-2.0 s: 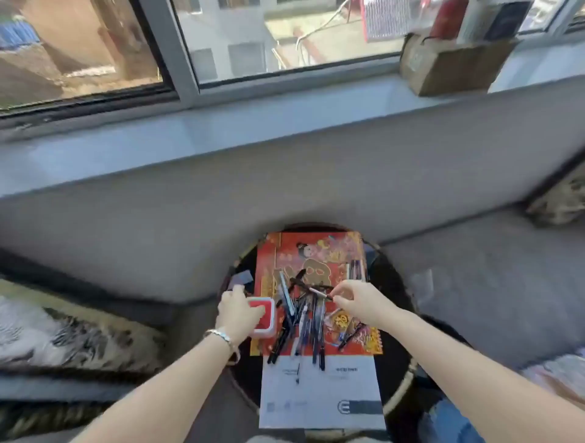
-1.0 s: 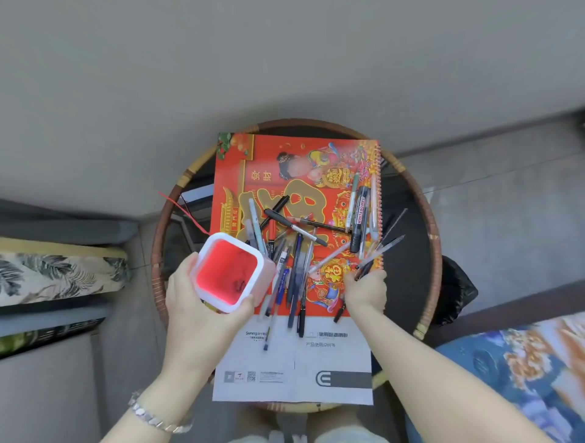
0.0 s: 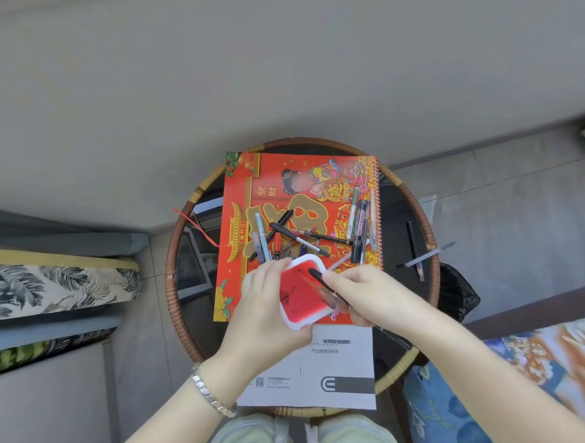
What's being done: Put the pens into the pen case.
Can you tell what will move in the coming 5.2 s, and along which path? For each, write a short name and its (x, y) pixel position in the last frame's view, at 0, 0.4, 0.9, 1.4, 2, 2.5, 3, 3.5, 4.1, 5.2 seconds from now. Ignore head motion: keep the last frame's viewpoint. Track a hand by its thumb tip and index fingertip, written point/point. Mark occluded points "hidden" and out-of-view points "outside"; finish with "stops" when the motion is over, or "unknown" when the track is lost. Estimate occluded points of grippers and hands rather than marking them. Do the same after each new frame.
red pen case with white rim: (303, 292) (315, 287) (333, 265) (333, 268) (296, 285) (278, 305) (279, 287) (282, 266) (309, 275) (295, 261)
black pen and clear pen bunch: (346, 297) (359, 254) (341, 258) (339, 261) hidden hidden hidden hidden hidden hidden
thin black and grey pen pair: (420, 253) (420, 253) (424, 249) (399, 243) (312, 275) (328, 289) hidden hidden hidden hidden
thick black marker and pen bunch: (360, 231) (360, 231) (360, 231) (360, 231) (360, 231) (360, 231) (360, 231) (360, 224) (338, 282) (284, 244)
pink pen and green pen pair: (363, 217) (363, 217) (363, 217) (363, 217) (363, 217) (363, 217) (363, 217) (363, 217) (363, 217) (356, 202)
left hand: (314, 318)/(296, 254) (318, 315)/(300, 248) (345, 290)/(315, 228) (344, 295)/(314, 235) (301, 314)/(279, 244) (290, 332)/(259, 264) (288, 313)/(252, 251) (288, 291)/(257, 229) (315, 301)/(291, 234) (302, 288)/(278, 230)
right hand: (319, 268)/(343, 307) (359, 248)/(380, 207) (409, 266)/(407, 245) (401, 255)/(400, 249) (301, 272)/(292, 266) (364, 262)/(361, 234) (353, 255)/(345, 242) (358, 246)/(365, 235) (337, 273)/(334, 279) (355, 211)/(365, 210)

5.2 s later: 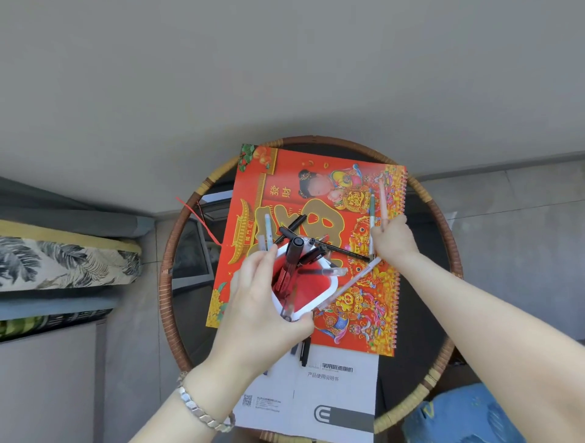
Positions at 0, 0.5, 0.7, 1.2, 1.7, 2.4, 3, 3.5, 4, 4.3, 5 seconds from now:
red pen case with white rim: (303, 279) (293, 279) (289, 285) (309, 307) (277, 289) (269, 287) (287, 284) (280, 297) (285, 298) (274, 290) (242, 294)
thick black marker and pen bunch: (292, 258) (281, 254) (277, 262) (314, 283) (272, 268) (264, 264) (279, 258) (270, 266) (283, 266) (268, 260) (232, 263)
pink pen and green pen pair: (378, 215) (367, 198) (359, 217) (308, 321) (270, 298) (258, 295) (271, 290) hidden hidden hidden hidden
white pen and slim black pen pair: (351, 266) (351, 266) (351, 266) (351, 266) (351, 266) (329, 242) (334, 298) (365, 311) (314, 302) (311, 300) hidden
left hand: (308, 312)/(288, 240) (298, 308)/(272, 230) (295, 315)/(265, 234) (319, 345)/(300, 259) (281, 322)/(253, 245) (276, 316)/(244, 245) (301, 310)/(265, 241) (306, 325)/(277, 272) (308, 330)/(274, 256) (290, 314)/(253, 259) (256, 314)/(225, 259)
right hand: (376, 225)/(386, 224) (361, 216)/(361, 219) (372, 232)/(360, 248) (311, 323)/(319, 323) (378, 277)/(368, 256) (339, 248)/(346, 242) (303, 301)/(312, 308) (402, 311)/(364, 273) (321, 331)/(299, 303) (348, 258)/(335, 235) (306, 297)/(323, 302)

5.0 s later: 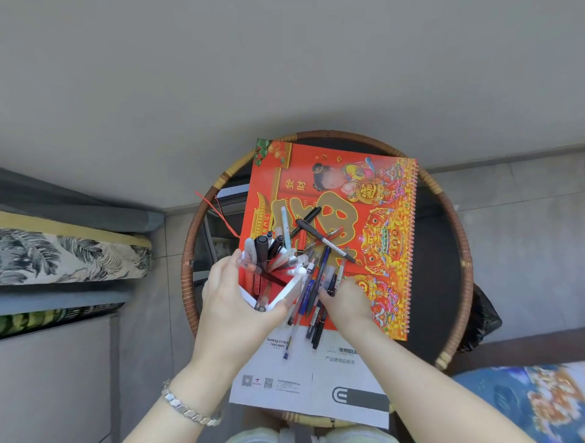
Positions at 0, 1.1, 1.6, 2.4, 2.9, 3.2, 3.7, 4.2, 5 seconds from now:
red pen case with white rim: (271, 280) (319, 306) (318, 317) (314, 313) (331, 312) (362, 315) (375, 283) (396, 281) (381, 295)
thick black marker and pen bunch: (262, 251) hidden hidden hidden (338, 278) (389, 302) (397, 271) (414, 269) (402, 278)
bunch of black and clear pens: (327, 301) (396, 344) (375, 346) (354, 304) hidden hidden hidden hidden hidden
light blue and lavender pen pair: (284, 227) (284, 227) (284, 227) (284, 227) (284, 227) (284, 227) (287, 236) (310, 238) (332, 220)
left hand: (286, 298)/(253, 248) (330, 330)/(297, 259) (331, 337)/(293, 268) (331, 337)/(298, 269) (333, 346)/(319, 253) (354, 351)/(354, 259) (297, 248)/(283, 253) (308, 241)/(309, 253) (342, 237)/(364, 235)
right hand: (323, 285)/(339, 290) (365, 317)/(358, 343) (354, 320)/(366, 346) (329, 306)/(328, 308) (353, 350)/(372, 269) (354, 361)/(370, 279) (366, 319)/(384, 261) (374, 309)/(402, 258) (355, 330)/(390, 262)

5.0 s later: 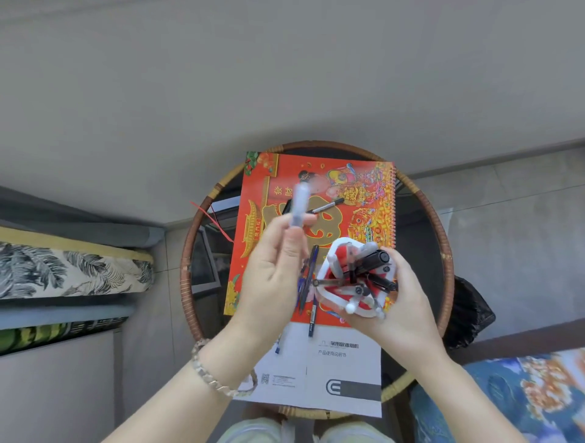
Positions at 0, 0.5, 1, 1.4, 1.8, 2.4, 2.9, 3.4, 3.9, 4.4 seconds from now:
red pen case with white rim: (355, 279) (352, 281) (353, 281) (362, 284) (356, 284) (344, 285) (333, 288) (377, 274) (375, 280) (358, 281)
thick black marker and pen bunch: (372, 262) (367, 262) (370, 265) (380, 269) (372, 270) (362, 269) (342, 267) (396, 256) (390, 265) (372, 264)
light blue and lavender pen pair: (299, 208) (302, 263) (337, 273) hidden hidden hidden hidden hidden hidden hidden
pair of black pens: (264, 296) (264, 296) (264, 296) (276, 282) (254, 263) (293, 262) (313, 279) hidden hidden hidden
grey pen and white pen pair: (296, 271) (296, 271) (296, 271) (296, 271) (296, 271) (296, 271) (296, 271) (296, 271) (303, 270) (285, 201)
left hand: (305, 221)/(325, 218) (324, 274)/(293, 211) (320, 268)/(323, 229) (275, 290)/(267, 281) (259, 268)/(264, 266) (310, 258)/(316, 253) (309, 270)/(309, 237) (310, 276)/(296, 244) (291, 284)/(283, 283) (288, 214)/(284, 197)
right hand: (332, 310)/(362, 249) (329, 318)/(351, 259) (336, 316)/(359, 259) (340, 311)/(370, 267) (338, 313)/(366, 263) (323, 315)/(353, 261) (318, 320)/(340, 257) (350, 298)/(384, 256) (350, 307)/(382, 263) (336, 309)/(366, 260)

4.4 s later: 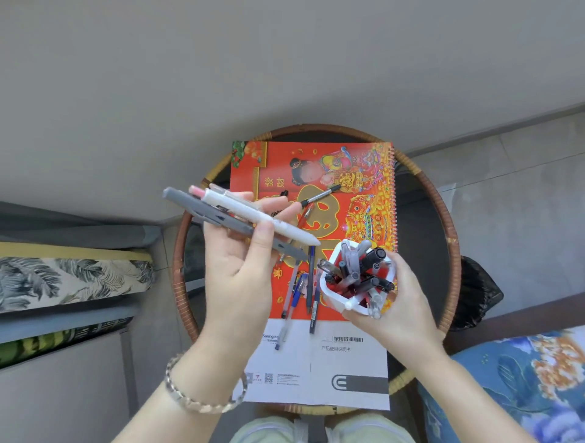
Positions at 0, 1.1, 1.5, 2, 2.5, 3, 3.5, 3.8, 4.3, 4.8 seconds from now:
red pen case with white rim: (356, 279) (340, 294) (339, 305) (388, 281) (377, 279) (366, 281) (346, 285) (343, 290) (337, 293) (397, 287)
thick black marker and pen bunch: (371, 259) (356, 275) (344, 286) (407, 265) (393, 264) (381, 265) (367, 266) (362, 269) (359, 273) (425, 270)
grey pen and white pen pair: (245, 220) (316, 301) hidden hidden hidden hidden hidden hidden hidden hidden
dark blue pen and black pen pair: (313, 288) (313, 288) (313, 288) (313, 288) (308, 260) (293, 255) (230, 261) (270, 285) (299, 288) hidden
pair of blue and clear pens: (292, 306) (292, 306) (292, 306) (292, 306) (292, 306) (292, 306) (292, 306) (296, 305) (301, 303) (305, 302)
left hand: (270, 217)/(262, 199) (302, 286)/(304, 259) (328, 272)/(316, 221) (315, 259)/(295, 258) (308, 267)/(297, 262) (289, 260)/(286, 254) (258, 251)/(252, 241) (298, 274)/(299, 266) (310, 292)/(301, 253) (310, 295)/(289, 285)
right hand: (334, 310)/(364, 255) (321, 328)/(351, 262) (324, 331)/(343, 268) (363, 301)/(390, 262) (354, 305)/(381, 260) (342, 307)/(373, 261) (333, 315)/(355, 265) (318, 323)/(350, 261) (316, 328)/(348, 261) (366, 307)/(399, 273)

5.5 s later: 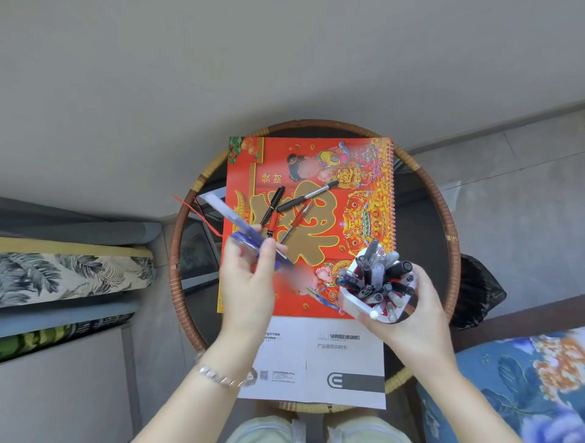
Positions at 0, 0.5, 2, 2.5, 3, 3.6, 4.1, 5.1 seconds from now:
red pen case with white rim: (376, 290) (348, 291) (352, 287) (351, 266) (347, 262) (336, 279) (340, 293) (351, 303)
thick black marker and pen bunch: (398, 270) (373, 269) (372, 264) (372, 241) (366, 238) (356, 252) (355, 268) (379, 276)
pair of blue and clear pens: (251, 237) (219, 275) (332, 275) hidden hidden hidden hidden hidden
slim black marker: (270, 211) (270, 211) (270, 211) (269, 208) (264, 214) (159, 203) (276, 253) (240, 251)
red-capped pen: (272, 227) (272, 227) (272, 227) (272, 227) (262, 233) (193, 231) (286, 275) (307, 294)
left hand: (269, 235)/(269, 230) (254, 258)/(247, 250) (327, 283)/(326, 240) (268, 218)/(251, 201) (260, 234)/(252, 233) (241, 220)/(228, 217) (316, 265)/(327, 244) (267, 257)/(262, 242)
right hand: (351, 315)/(383, 271) (327, 322)/(359, 268) (325, 317)/(361, 257) (328, 290)/(362, 242) (326, 287)/(351, 253) (312, 305)/(344, 252) (318, 328)/(339, 273) (325, 331)/(357, 277)

